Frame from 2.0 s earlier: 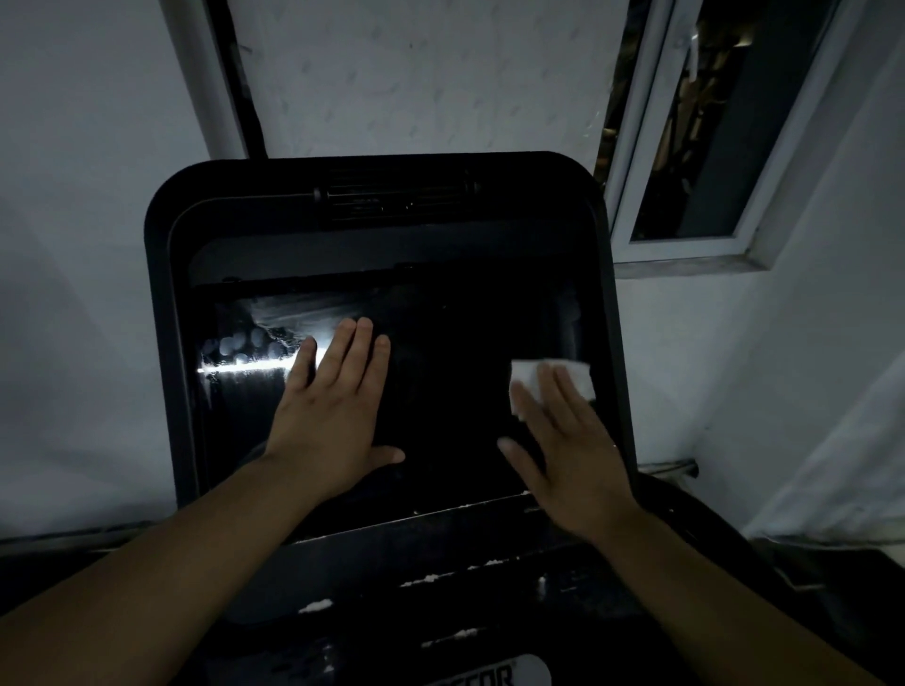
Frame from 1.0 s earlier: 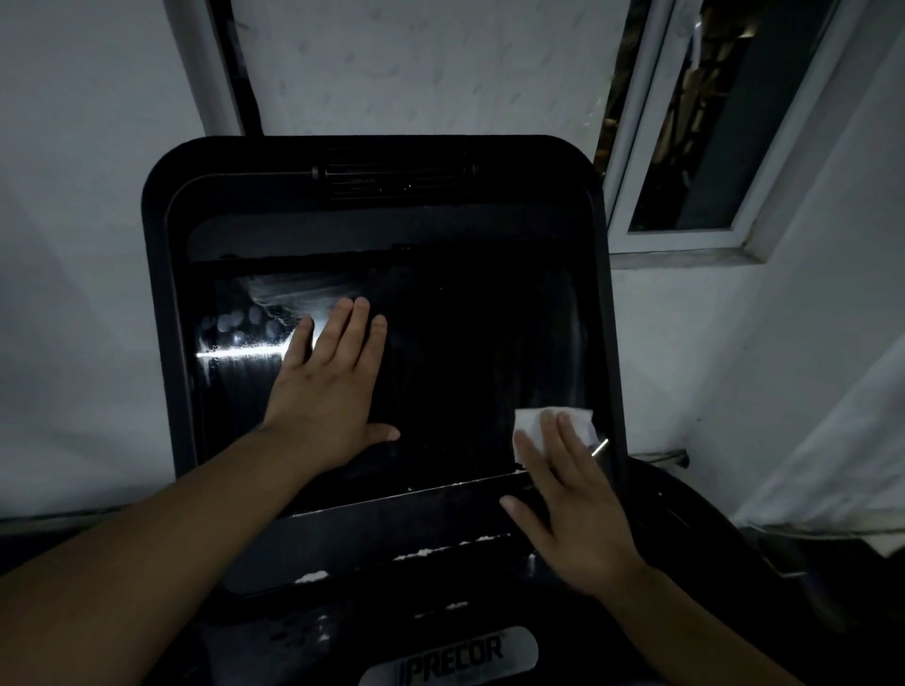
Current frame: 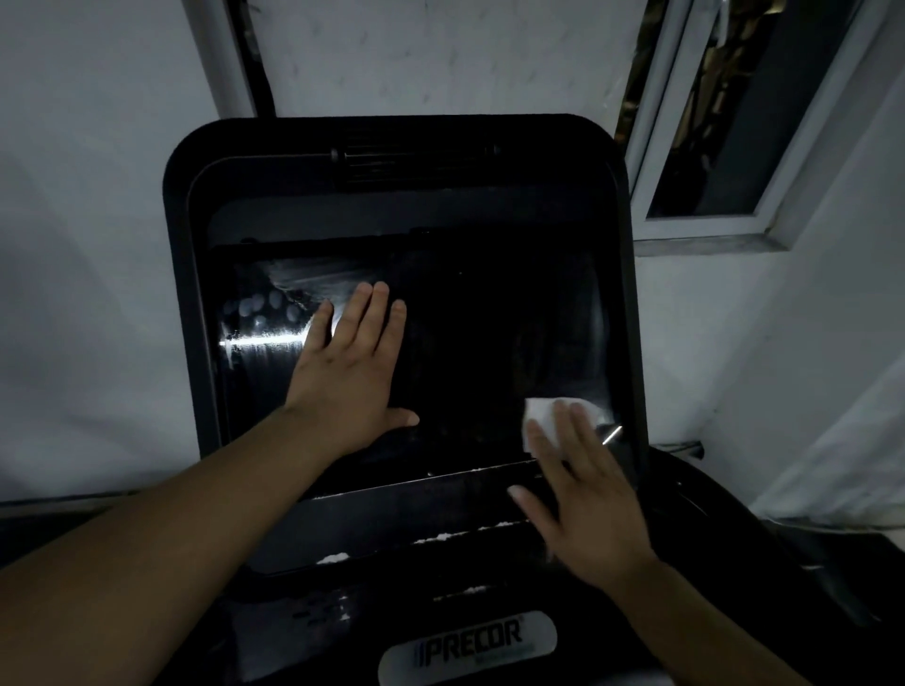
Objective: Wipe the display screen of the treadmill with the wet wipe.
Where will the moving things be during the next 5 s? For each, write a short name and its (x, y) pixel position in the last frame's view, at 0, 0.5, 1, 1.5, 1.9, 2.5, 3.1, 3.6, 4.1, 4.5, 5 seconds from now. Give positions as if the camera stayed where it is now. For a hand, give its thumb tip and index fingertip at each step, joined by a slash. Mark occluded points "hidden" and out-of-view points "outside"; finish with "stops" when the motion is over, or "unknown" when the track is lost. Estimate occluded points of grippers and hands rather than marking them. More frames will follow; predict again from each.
white wet wipe: (564, 421) (584, 425) (542, 418) (481, 418) (363, 398) (288, 341) (252, 269) (248, 309) (274, 468) (347, 482) (429, 468)
left hand: (424, 409)/(393, 292) (425, 408)/(392, 291) (409, 389)/(380, 290) (239, 443)/(241, 431) (229, 504)/(198, 417) (225, 526)/(202, 418) (232, 515)/(202, 413) (231, 514)/(206, 410) (229, 507)/(201, 413) (228, 516)/(200, 412) (386, 507)/(363, 384)
right hand: (512, 484)/(534, 422) (528, 482)/(557, 426) (485, 477)/(514, 419) (415, 484)/(451, 425) (311, 482)/(332, 409) (211, 407)/(256, 346) (165, 318)/(218, 270) (157, 361)/(218, 307) (190, 554)/(247, 474) (292, 568)/(326, 490) (381, 538)/(407, 471)

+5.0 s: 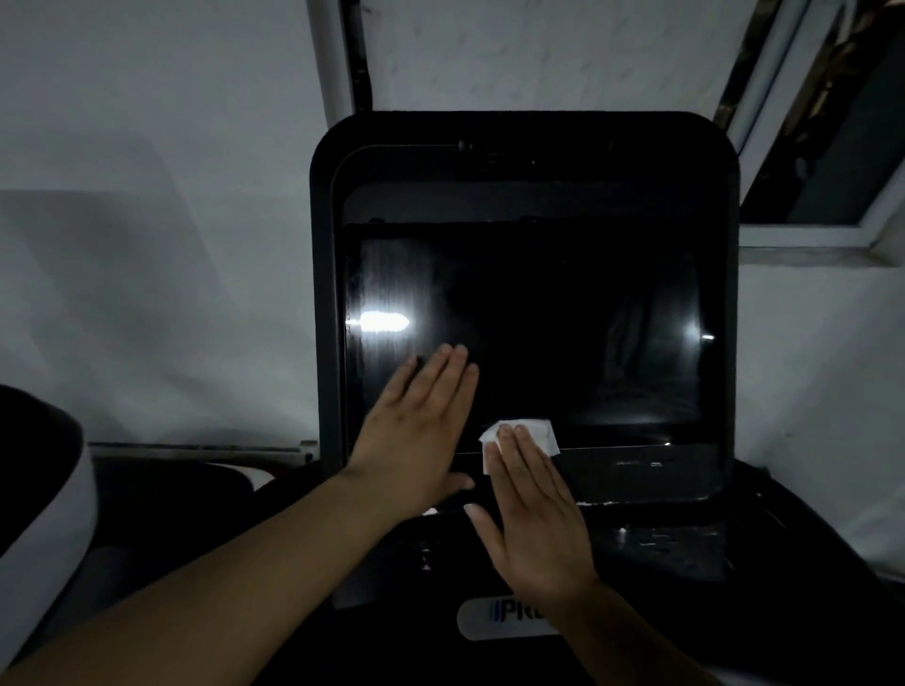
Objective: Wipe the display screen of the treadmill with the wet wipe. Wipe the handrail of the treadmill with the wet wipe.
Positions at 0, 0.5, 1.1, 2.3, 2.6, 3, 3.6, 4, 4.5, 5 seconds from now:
white wet wipe: (519, 441) (611, 433) (699, 434) (520, 377) (501, 377) (531, 444) (593, 419) (643, 429) outside hidden
left hand: (480, 470)/(470, 356) (497, 463)/(491, 362) (499, 464)/(491, 362) (436, 497)/(430, 389) (414, 492)/(426, 409) (399, 495)/(432, 413) (467, 479)/(501, 384) (516, 499)/(559, 393) (687, 654)/(760, 488) outside
right hand: (472, 498)/(497, 442) (569, 478)/(590, 428) (646, 461)/(683, 429) (479, 435)/(497, 372) (463, 432)/(482, 376) (519, 508)/(520, 455) (597, 410)/(593, 386) (659, 445)/(653, 437) outside unknown

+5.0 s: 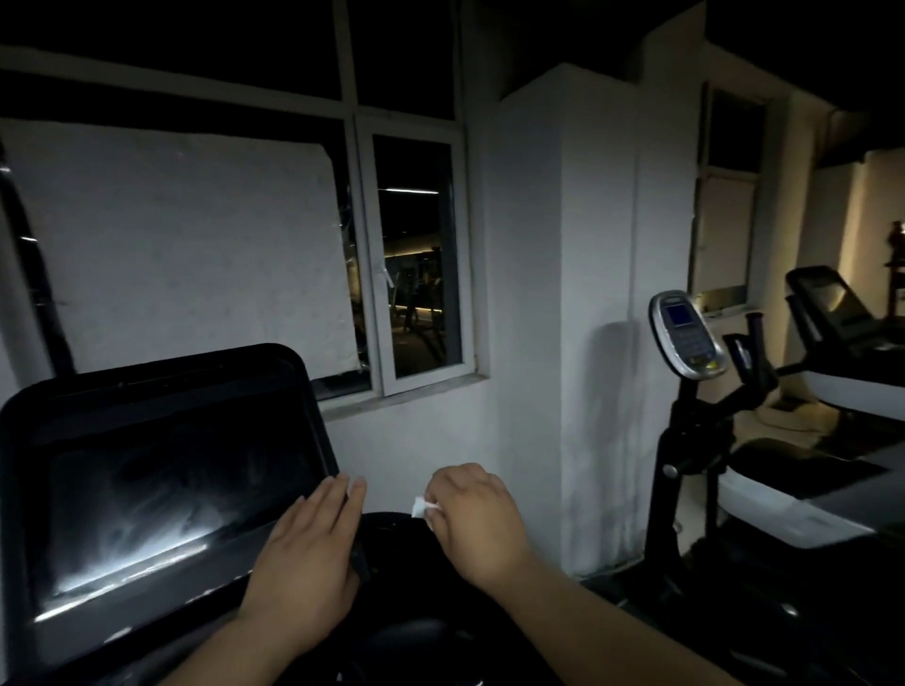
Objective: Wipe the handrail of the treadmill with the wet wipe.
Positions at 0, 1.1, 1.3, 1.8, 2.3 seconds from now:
white wet wipe: (423, 508) outside outside outside outside
left hand: (332, 623)/(350, 510) outside outside outside unknown
right hand: (438, 517)/(433, 511) outside outside outside outside

